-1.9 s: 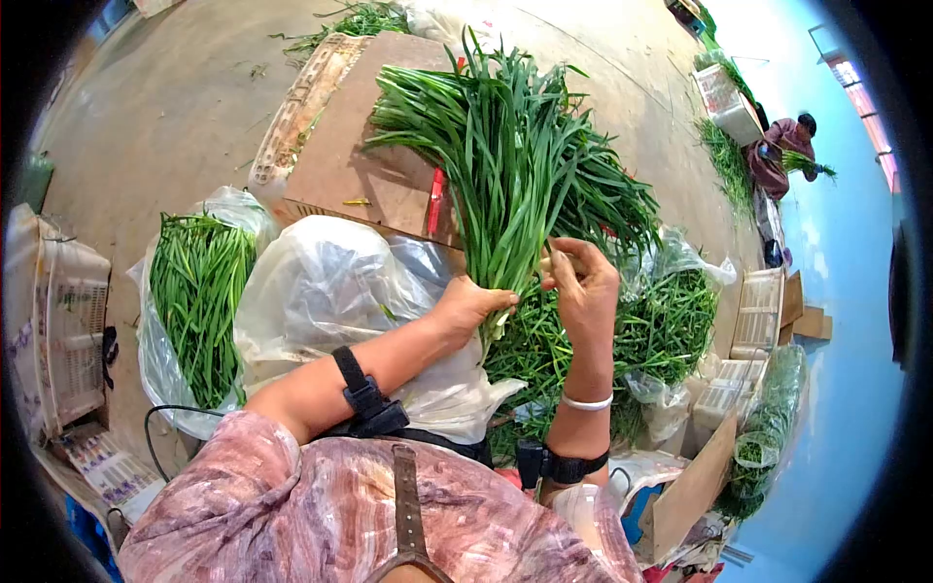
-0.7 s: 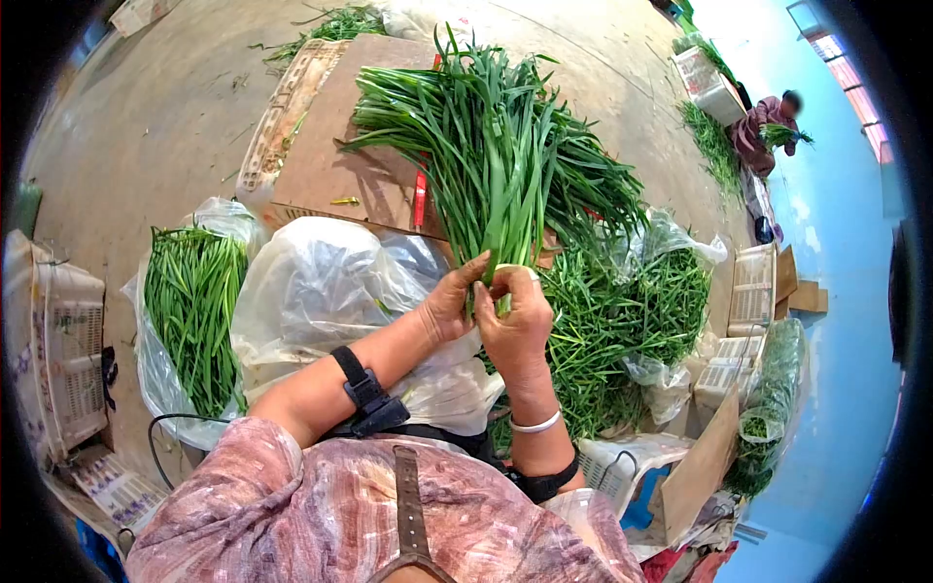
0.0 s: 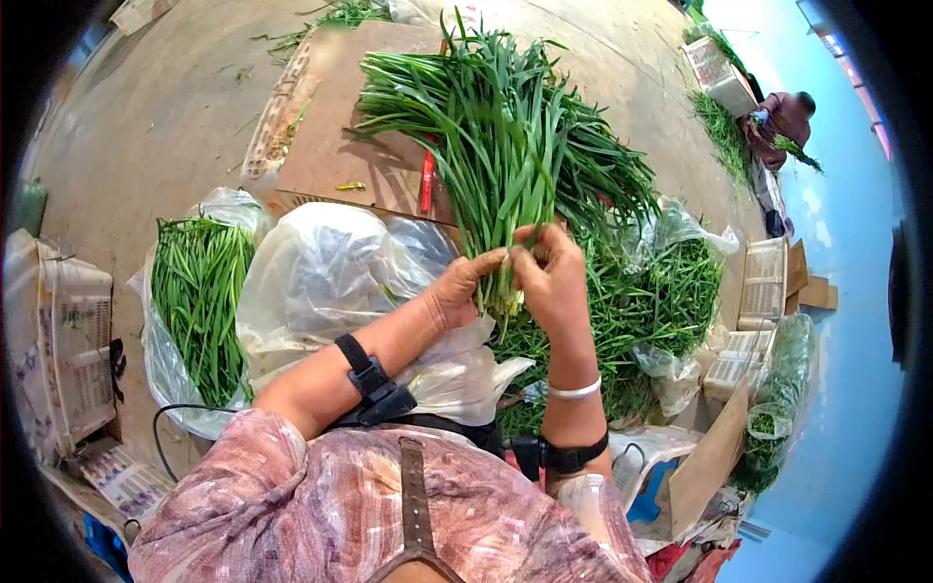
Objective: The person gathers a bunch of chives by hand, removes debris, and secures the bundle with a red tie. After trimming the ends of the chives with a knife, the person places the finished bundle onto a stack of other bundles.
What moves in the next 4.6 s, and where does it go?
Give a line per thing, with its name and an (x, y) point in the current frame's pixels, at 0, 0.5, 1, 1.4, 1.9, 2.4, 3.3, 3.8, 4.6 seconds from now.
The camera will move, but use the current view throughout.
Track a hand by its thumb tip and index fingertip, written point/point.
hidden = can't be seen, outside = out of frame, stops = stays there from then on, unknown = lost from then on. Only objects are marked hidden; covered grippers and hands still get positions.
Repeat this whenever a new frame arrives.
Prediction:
bunch of green chives: (506, 175) (501, 171) (506, 172) (507, 172) (508, 178) (508, 173) (510, 176) (508, 164) (508, 155)
left hand: (497, 249)/(518, 250) (493, 236)/(519, 242) (491, 235)/(498, 258) (488, 230)/(522, 244) (477, 224)/(514, 235) (485, 230)/(513, 240) (490, 236)/(518, 245) (535, 267)/(543, 240) (531, 257)/(536, 245)
right hand: (508, 249)/(511, 244) (516, 241)/(525, 235) (462, 273)/(470, 258) (501, 275)/(500, 275) (499, 249)/(511, 248) (497, 263)/(507, 253) (650, 325)/(650, 315) (577, 265)/(583, 254) (516, 203)/(522, 201)

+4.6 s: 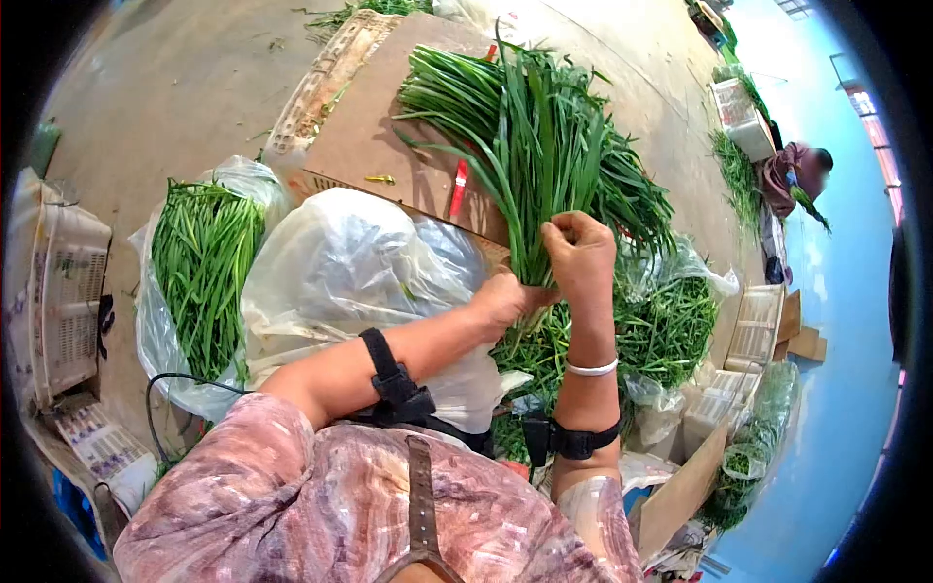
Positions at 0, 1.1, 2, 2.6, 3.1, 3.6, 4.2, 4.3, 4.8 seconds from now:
bunch of green chives: (547, 175) (549, 207) (549, 190) (544, 196) (550, 188) (543, 208) (648, 126) (633, 104) (719, 180)
left hand: (554, 278)/(560, 266) (546, 288)/(555, 275) (521, 260)/(539, 266) (524, 255)/(540, 268) (513, 251)/(538, 268) (513, 307)/(522, 305) (664, 163)/(645, 89) (643, 158)/(634, 86) (693, 210)/(676, 143)
right hand: (548, 223)/(553, 222) (571, 277)/(580, 278) (540, 274)/(549, 264) (608, 314)/(626, 306) (574, 276)/(540, 269) (540, 259)/(499, 230) (564, 195)/(579, 152) (547, 181)/(566, 136) (588, 177)/(618, 154)

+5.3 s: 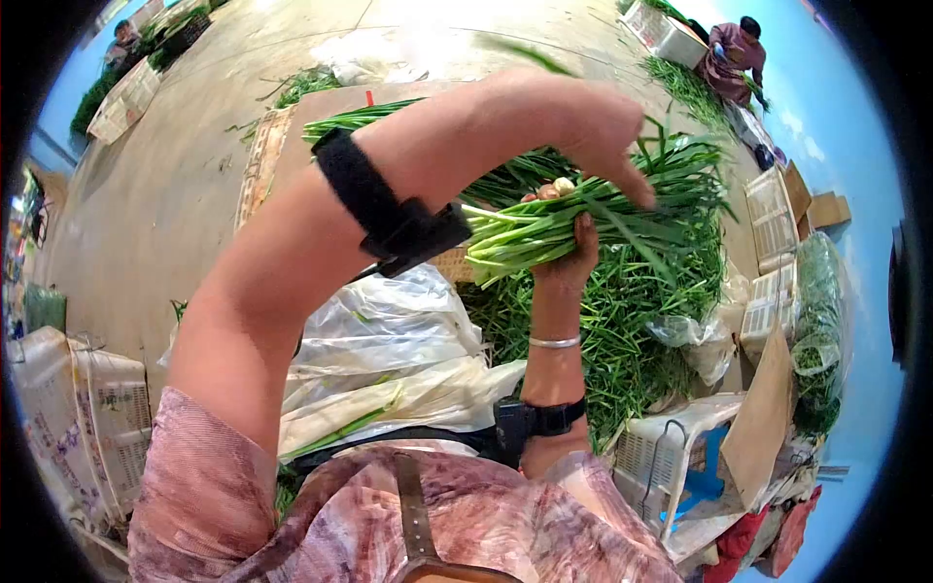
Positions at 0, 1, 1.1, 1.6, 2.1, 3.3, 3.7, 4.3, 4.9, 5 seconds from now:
bunch of green chives: (605, 211) (629, 287) (627, 291) (547, 293) (505, 280) (510, 284) (511, 285) (518, 284) (513, 294) (521, 301)
left hand: (638, 210)/(590, 144) (505, 312)/(523, 258) (507, 315)/(527, 265) (469, 369)/(475, 350) (480, 357)/(503, 351) (491, 365)/(501, 355) (488, 360)/(504, 354) (505, 359)/(514, 359) (493, 367)/(497, 366) (497, 375)/(501, 370)
right hand: (590, 214)/(567, 175) (576, 298)/(587, 259) (575, 303)/(584, 263) (616, 278)/(576, 260) (541, 327)/(529, 336) (529, 345)/(524, 344) (526, 338)/(520, 328) (546, 360)/(551, 347) (527, 356)/(535, 329) (545, 358)/(560, 315)

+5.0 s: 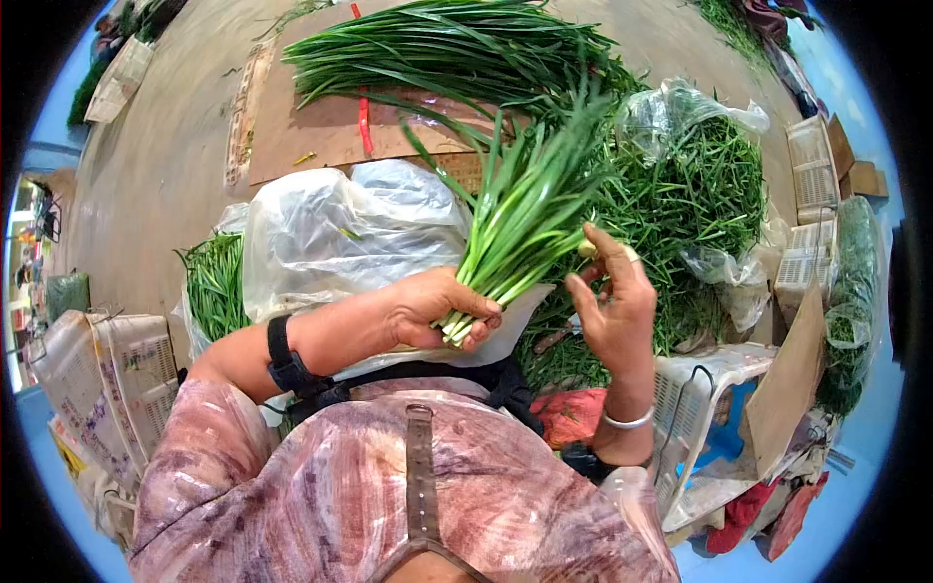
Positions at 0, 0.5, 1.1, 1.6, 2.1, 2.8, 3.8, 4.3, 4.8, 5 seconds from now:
bunch of green chives: (528, 211) (494, 305) (393, 280) (418, 42) (386, 11) (415, 49) (426, 58) (420, 58) (409, 54) (411, 54)
left hand: (497, 301)/(503, 296) (385, 353)/(399, 354) (268, 344)/(305, 347) (222, 33)/(304, 62) (314, 94)/(308, 40) (338, 71)/(329, 7) (334, 65)/(338, 3) (336, 78)/(345, 32) (336, 79)/(341, 37) (333, 80)/(338, 38)
right hand: (555, 283)/(575, 231) (436, 361)/(391, 259) (346, 305)/(302, 247) (368, 22)/outside (358, 17)/(349, 5) (362, 34)/(363, 24) (361, 64)/(362, 37) (354, 24)/(367, 17) (362, 11)/(368, 10) (353, 5)/(360, 5)

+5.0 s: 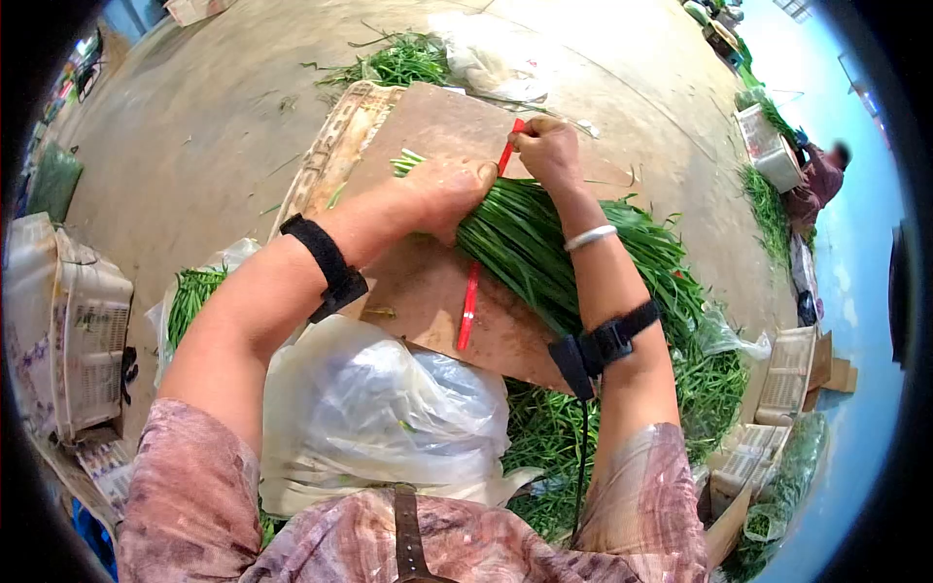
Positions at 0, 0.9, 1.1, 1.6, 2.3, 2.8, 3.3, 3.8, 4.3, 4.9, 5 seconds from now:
bunch of green chives: (539, 240) (555, 239) (564, 241) (581, 253) (562, 264) stops
red tie strip: (472, 284) (452, 308) (473, 229) (488, 225) (482, 240) (481, 244) (484, 200) (485, 197) (471, 260) (480, 274) (479, 278)
left hand: (451, 227)/(481, 176) (461, 228)/(496, 174) (453, 230)/(495, 175) (461, 241)/(492, 185) (460, 220)/(484, 211) (495, 194)/(478, 202) (489, 187)/(482, 202) (486, 198)/(484, 212) (476, 207)/(463, 215) (476, 260)/(487, 248) (475, 273)/(484, 255)
right hand: (511, 134)/(515, 136) (465, 294)/(464, 286) (482, 228)/(480, 219) (493, 197)/(499, 197) (486, 211)/(489, 209) (488, 207)/(495, 213) (484, 209)/(488, 207) (484, 220)/(479, 216) (485, 243)/(482, 235) (495, 213)/(494, 207) (484, 208)/(486, 201)

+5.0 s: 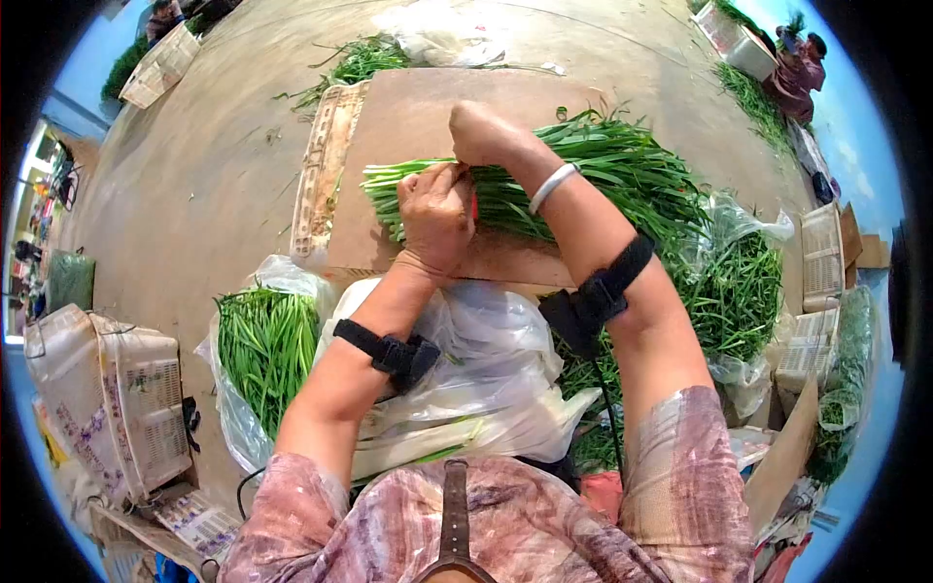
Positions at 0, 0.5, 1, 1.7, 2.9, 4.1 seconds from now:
bunch of green chives: (551, 182) (551, 182) (551, 182) (551, 182) (528, 160) (411, 211)
red tie strip: (472, 197) (479, 181) (461, 182) (467, 182) (506, 150) (480, 237)
left hand: (465, 190)/(468, 173) (471, 191)/(475, 169) (463, 161)/(456, 125) (458, 161)/(445, 132) (488, 199)/(468, 162) (535, 229)/(525, 155)
right hand: (460, 143)/(461, 138) (451, 148)/(454, 144) (454, 130)/(460, 119) (476, 166)/(480, 156) (451, 182)/(477, 84) (667, 301)/(661, 275)

